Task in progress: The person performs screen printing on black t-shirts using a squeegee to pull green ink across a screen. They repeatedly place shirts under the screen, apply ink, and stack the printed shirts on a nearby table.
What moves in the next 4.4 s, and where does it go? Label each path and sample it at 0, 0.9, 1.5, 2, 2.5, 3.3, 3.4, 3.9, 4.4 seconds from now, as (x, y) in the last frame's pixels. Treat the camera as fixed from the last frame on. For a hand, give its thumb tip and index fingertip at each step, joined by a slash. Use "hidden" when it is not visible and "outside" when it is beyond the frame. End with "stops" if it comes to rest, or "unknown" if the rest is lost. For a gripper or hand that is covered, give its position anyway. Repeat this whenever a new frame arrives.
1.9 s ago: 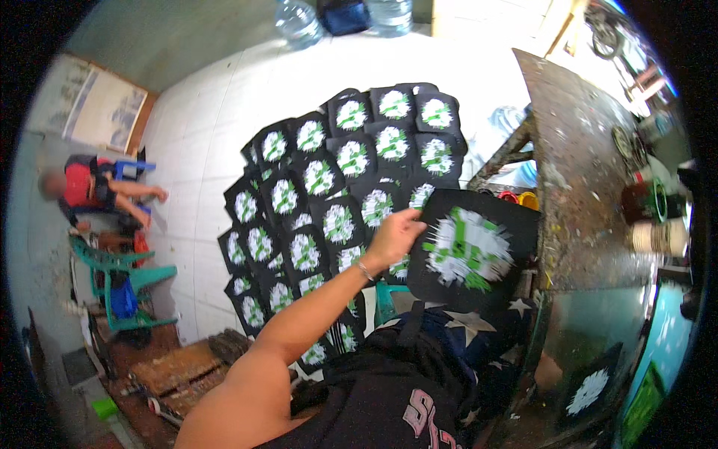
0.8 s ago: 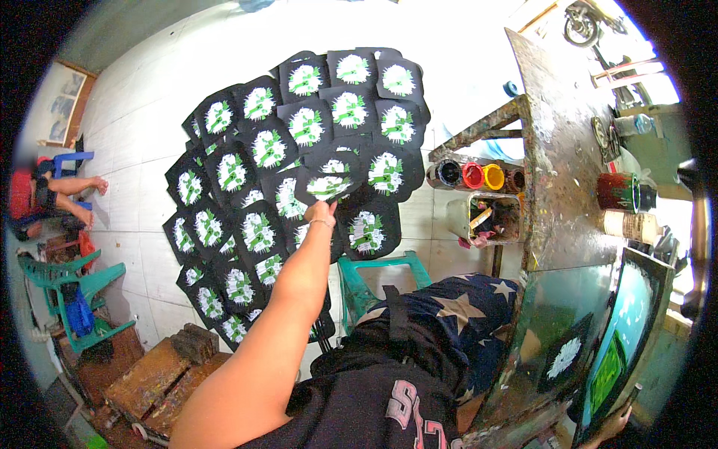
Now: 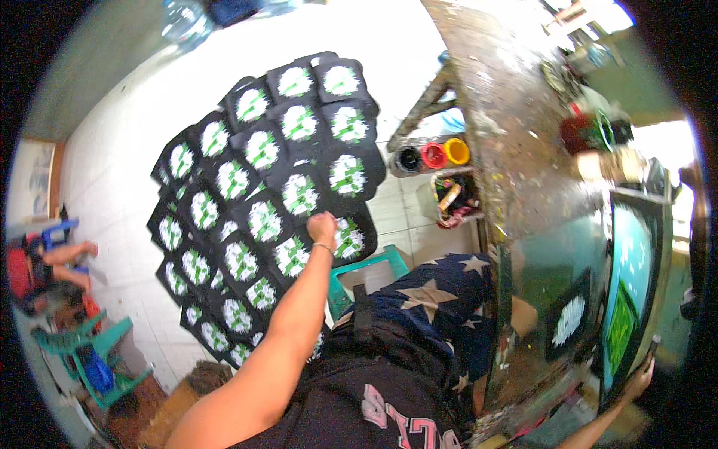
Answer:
wooden screen printing frame: (630, 292) (643, 325) (649, 310) (651, 310) (651, 312) (649, 308) (649, 309) (649, 303) (622, 320)
squeegee: (651, 355) (666, 322) hidden hidden hidden hidden hidden hidden (625, 334)
black printed fabric piece: (569, 319) (569, 319) (559, 311) (556, 310) stops
clear plastic alignment sheet: hidden (553, 373) (553, 332) (553, 332) (553, 332) (553, 332) (553, 332) (553, 332) hidden
left hand: (328, 212)/(332, 217) (519, 391)/(525, 390) (527, 291)/(555, 273) stops
right hand: (648, 359)/(650, 354) (668, 320)/(658, 335) (683, 319)/(674, 325) stops

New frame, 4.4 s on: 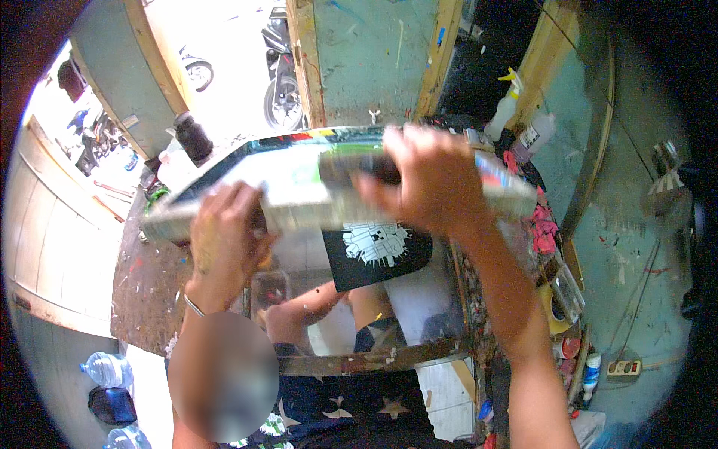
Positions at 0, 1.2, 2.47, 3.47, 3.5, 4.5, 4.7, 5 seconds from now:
wooden screen printing frame: (337, 185) (330, 220) (335, 221) (334, 223) (333, 223) (340, 223) stops
squeegee: (365, 168) (367, 199) (369, 242) (360, 173) (359, 174) (364, 250) (366, 282) (368, 276)
left hand: (273, 234)/(259, 194) (316, 320)/(306, 300) (315, 321)/(306, 300) (318, 327)/(304, 309) (318, 328)/(304, 309) (317, 322)/(304, 302) (319, 320)/(305, 301) (321, 315)/(305, 297)
right hand: (356, 186)/(396, 147) (386, 198)/(377, 187) (389, 239)/(383, 224) (375, 170)/(369, 160) (374, 170)/(368, 161) (385, 248)/(378, 238) (385, 277)/(381, 268) (382, 280)/(381, 264)

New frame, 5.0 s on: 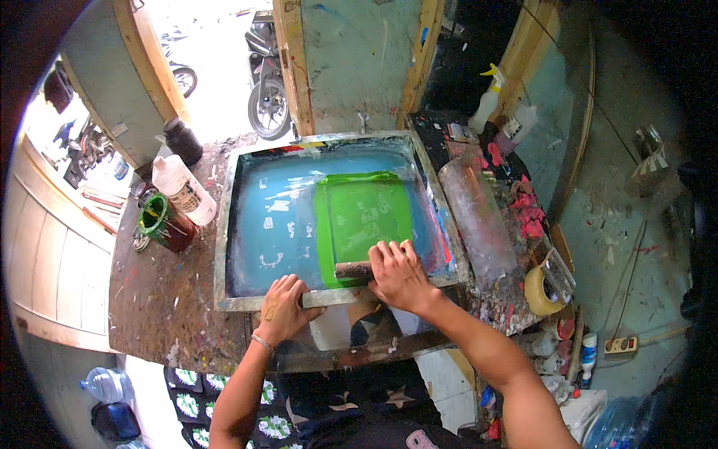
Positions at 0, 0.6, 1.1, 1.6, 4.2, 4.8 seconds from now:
wooden screen printing frame: (337, 217) (333, 214) (322, 180) (318, 110) (362, 82) (328, 115)
squeegee: (365, 269) (364, 263) (359, 153) (345, 53) hidden (343, 49)
black printed fabric piece: hidden hidden (365, 241) (366, 223) hidden hidden
clear plastic alignment sheet: (478, 218) (478, 218) (478, 218) (478, 218) hidden (465, 206)
left hand: (321, 311)/(304, 294) (317, 304)/(302, 286) (291, 223)/(266, 184) (347, 287)/(341, 256) (262, 430)/(268, 432) (485, 282)/(483, 245)
right hand: (378, 273)/(376, 257) (380, 268)/(376, 247) (348, 170)/(386, 140) (338, 54)/(371, 39) (441, 14)/(425, 6) (331, 51)/(370, 46)

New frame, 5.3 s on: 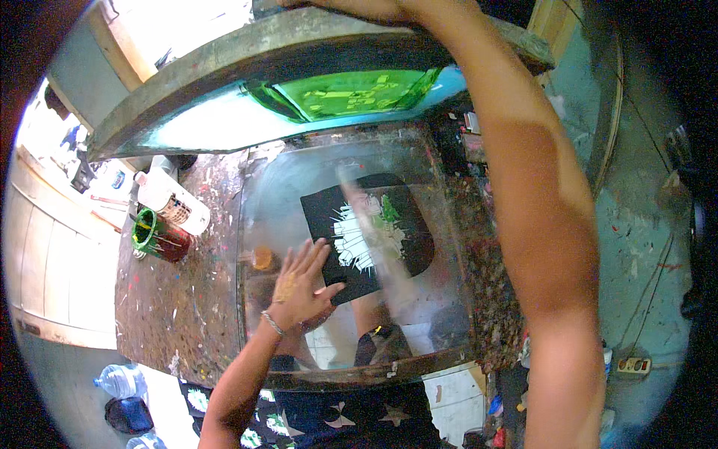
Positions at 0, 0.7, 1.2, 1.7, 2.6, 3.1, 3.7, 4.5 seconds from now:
wooden screen printing frame: (314, 95) (298, 93) (302, 92) (298, 93) (300, 98) (299, 96) (307, 124) (321, 228)
squeegee: (286, 6) hidden hidden hidden hidden hidden (311, 49) (360, 264)
left hand: (340, 285)/(327, 247) (330, 295)/(316, 246) (334, 300)/(317, 249) (335, 301)/(317, 249) (334, 294)/(316, 247) (331, 292)/(315, 246) (302, 220)/(209, 141) (316, 332)/(302, 311)
right hand: outside outside outside outside outside outside (305, 46)/(378, 48) (383, 263)/(377, 246)

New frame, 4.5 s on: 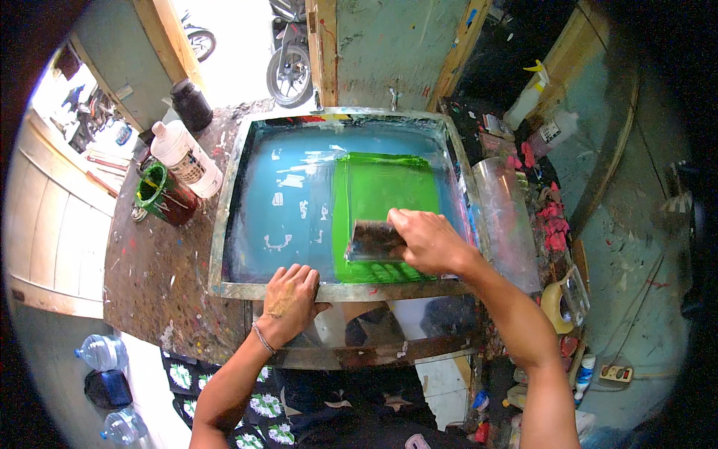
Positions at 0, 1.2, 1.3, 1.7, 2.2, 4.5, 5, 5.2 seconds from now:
wooden screen printing frame: (342, 202) (350, 204) (352, 203) (357, 202) (353, 149) (398, 56) (391, 68) (362, 92)
squeegee: (379, 241) (380, 216) (381, 246) (381, 265) (402, 117) outside (454, 13) (435, 24)
left hand: (325, 308)/(314, 285) (330, 313)/(310, 293) (331, 311)/(311, 291) (334, 304)/(312, 285) (317, 184)/(278, 133) outside (272, 440)/(276, 439) (208, 403)/(204, 396)
right hand: (403, 243)/(399, 226) (398, 217)/(393, 206) (399, 243)/(395, 236) (396, 268)/(396, 253) (397, 131)/(444, 109) outside (485, 23)/(465, 10) (454, 34)/(454, 16)

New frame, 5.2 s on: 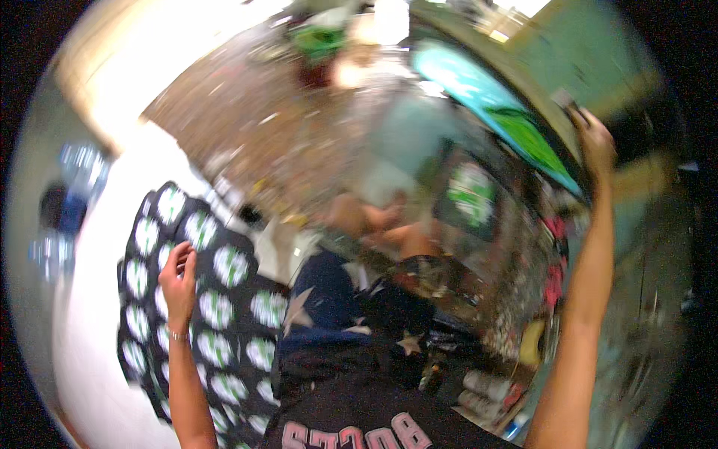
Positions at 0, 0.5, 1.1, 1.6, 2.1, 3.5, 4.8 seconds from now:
wooden screen printing frame: (505, 112) (532, 108) (526, 101) (522, 99) (527, 102) (526, 104) (449, 171)
squeegee: (570, 110) (567, 83) hidden hidden hidden hidden (455, 214)
left hand: (195, 256)/(193, 248) (411, 204)/(424, 177) (413, 219)/(422, 179) unknown
right hand: (578, 122)/(580, 113) (577, 89)/(579, 105) (574, 66)/(575, 69) (575, 66)/(576, 71) (578, 73)/(571, 67) (579, 72)/(570, 64) (471, 225)/(470, 213)

